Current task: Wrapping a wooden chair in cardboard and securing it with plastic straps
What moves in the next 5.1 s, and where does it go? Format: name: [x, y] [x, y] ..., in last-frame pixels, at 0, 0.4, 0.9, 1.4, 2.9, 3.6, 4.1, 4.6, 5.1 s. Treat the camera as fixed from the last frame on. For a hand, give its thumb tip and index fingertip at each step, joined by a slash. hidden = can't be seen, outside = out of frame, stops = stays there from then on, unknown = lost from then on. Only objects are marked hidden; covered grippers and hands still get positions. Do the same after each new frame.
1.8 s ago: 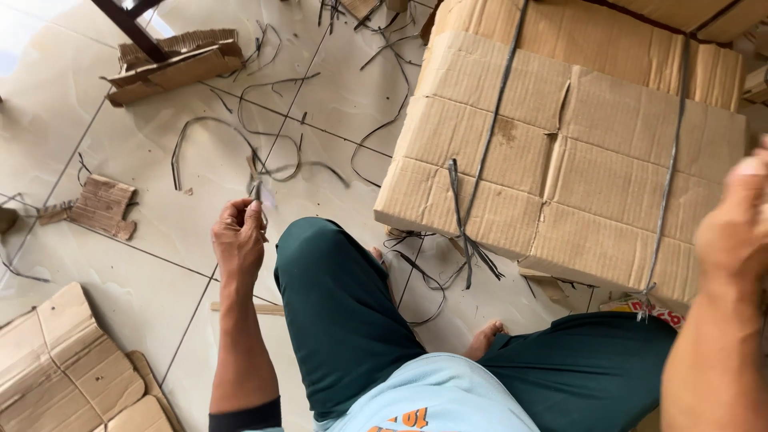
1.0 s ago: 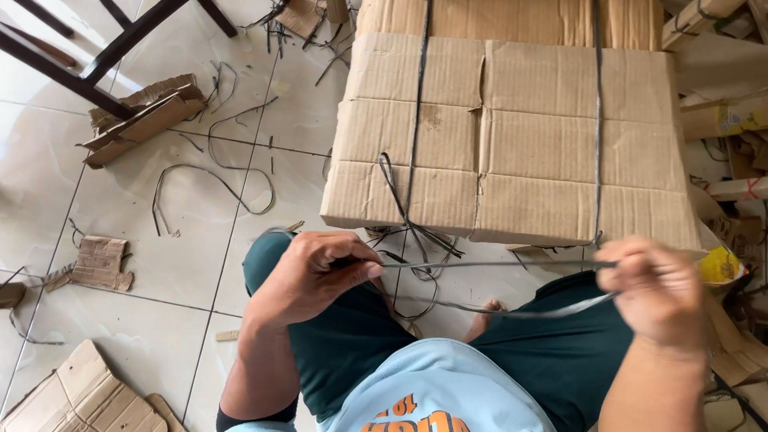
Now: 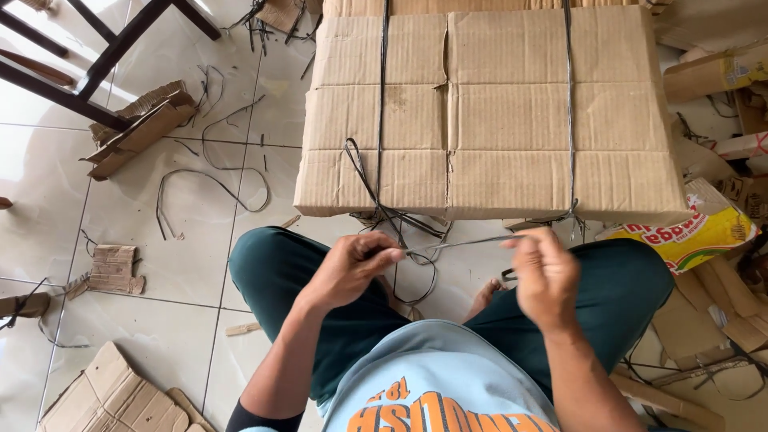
cardboard-wrapped wooden chair: [480, 72] [480, 72] [480, 72] [480, 72] [496, 61] outside outside [542, 8] [542, 8]
long dark grey plastic strap: [456, 244] [448, 226] [394, 251] [376, 255] [484, 236] [481, 201] [479, 198] [453, 190] [417, 176]
left hand: [405, 254]/[405, 260] [340, 215]/[345, 220] [322, 245]/[324, 252] [342, 246]/[349, 243] [345, 160]/[338, 160] [325, 67]/[342, 76] [325, 62]/[333, 66] [351, 76]/[355, 75] [370, 102]/[376, 104]
right hand: [521, 243]/[505, 248] [561, 228]/[554, 237] [445, 274]/[444, 238] [396, 279]/[391, 286] [692, 205]/[693, 201] outside/[767, 108] outside/[761, 71] [630, 164]/[629, 159] [430, 118]/[434, 106]

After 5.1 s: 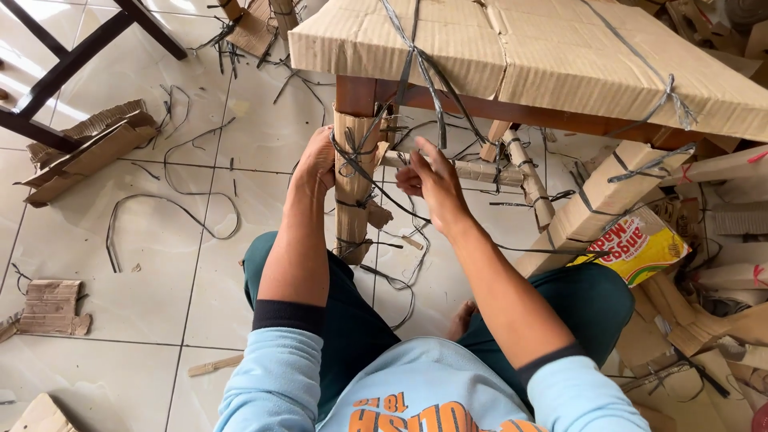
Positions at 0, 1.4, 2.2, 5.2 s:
long dark grey plastic strap: [402, 206] [484, 228] [484, 234] [302, 121]
left hand: [356, 134]/[361, 136] [525, 181]/[524, 182] [560, 164]/[559, 170] outside
right hand: [415, 152]/[417, 140] [596, 202]/[585, 190] [589, 160]/[578, 162] unknown

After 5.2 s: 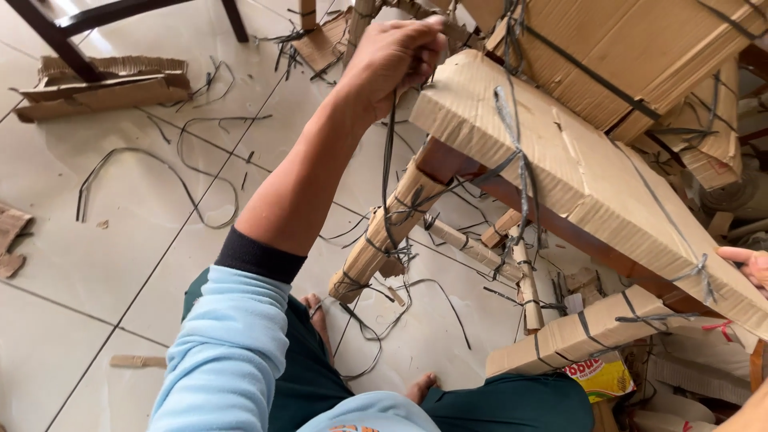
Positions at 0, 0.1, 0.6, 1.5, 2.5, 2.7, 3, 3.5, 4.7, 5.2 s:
cardboard-wrapped wooden chair: hidden [576, 162] [569, 189] [522, 257] [506, 262] stops
long dark grey plastic strap: [388, 162] [397, 156] [359, 206] [381, 272] [411, 305] [410, 312] [495, 317] [543, 341] [596, 349] [659, 358]
left hand: [441, 23]/[440, 46] [491, 35]/[482, 63] [472, 97]/[459, 124] [399, 270]/[393, 285] [384, 297]/[380, 307] [401, 295]/[378, 315] [544, 328]/[506, 335] [613, 356]/[591, 358] [688, 361]/[672, 367] [639, 359]/[626, 364]

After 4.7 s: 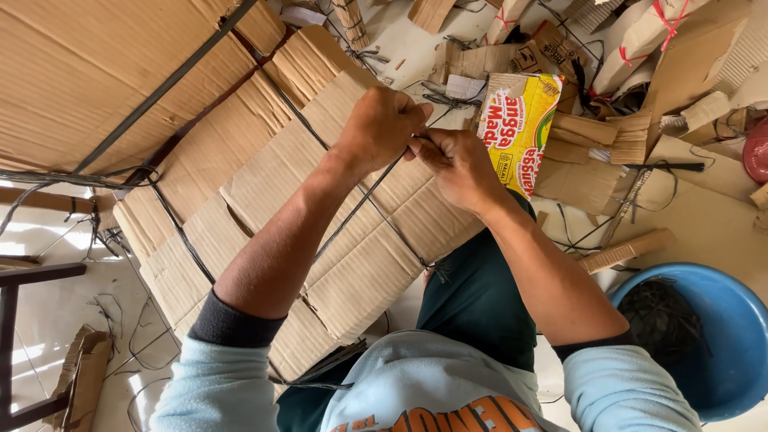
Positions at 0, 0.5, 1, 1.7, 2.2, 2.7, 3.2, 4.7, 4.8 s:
long dark grey plastic strap: [358, 208] [417, 136] [440, 147] [348, 238] [346, 242] [339, 241] [344, 251] [264, 263] [264, 260]
left hand: [423, 114]/[420, 136] [404, 159]/[409, 169] [429, 144]/[442, 127] [446, 142]/[454, 152] [443, 136]/[453, 143] [488, 213]/[466, 146] [460, 212]/[464, 159] [361, 279]/[385, 245] [362, 283]/[386, 248]
right hand: [406, 141]/[412, 161] [417, 131]/[431, 155] [443, 164]/[442, 161] [513, 93]/[490, 106] [477, 131]/[467, 123] [472, 138]/[454, 141] [462, 150]/[452, 145] [416, 230]/[402, 206] [415, 231]/[401, 207]

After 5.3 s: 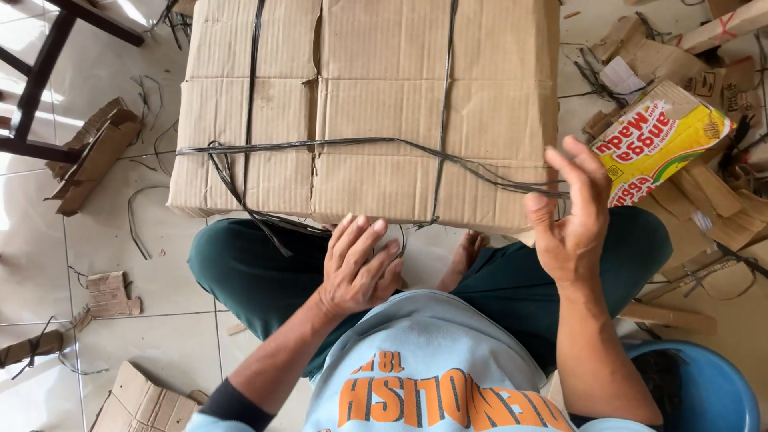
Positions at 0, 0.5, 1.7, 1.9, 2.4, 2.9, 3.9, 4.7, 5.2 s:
cardboard-wrapped wooden chair: [366, 70] [366, 70] [357, 68] [354, 61] [349, 64] [341, 50] [354, 23] [351, 10] [349, 4]
long dark grey plastic strap: [366, 140] [366, 140] [366, 140] [366, 140] [366, 140] [366, 140] [366, 140] [265, 65] [272, 54]
left hand: [403, 263]/[406, 243] [355, 260]/[361, 251] [272, 191]/[241, 173] [263, 183]/[252, 176] [237, 119]/[222, 119] [203, 115]/[196, 82] [206, 80]/[226, 75] [317, 103]/[291, 91] [317, 91]/[298, 75]
right hand: [524, 199]/[549, 153] [449, 260]/[454, 265] [507, 166]/[521, 175] [515, 142]/[527, 144] [545, 91]/[560, 66] [561, 66]/[579, 48] outside outside [626, 11]/[645, 8]

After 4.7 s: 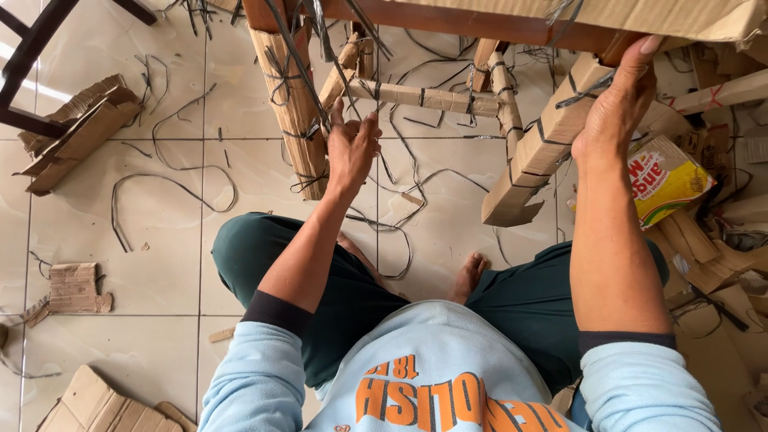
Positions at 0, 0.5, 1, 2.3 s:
long dark grey plastic strap: [330, 72] [329, 61] [337, 63] [367, 108]
left hand: [370, 116]/[337, 99] [363, 103]/[341, 83] [371, 106]/[373, 106] [430, 185]/[424, 187]
right hand: [653, 51]/[646, 41] [687, 78]/[682, 76] [534, 211]/[509, 213] [467, 170]/[453, 173]

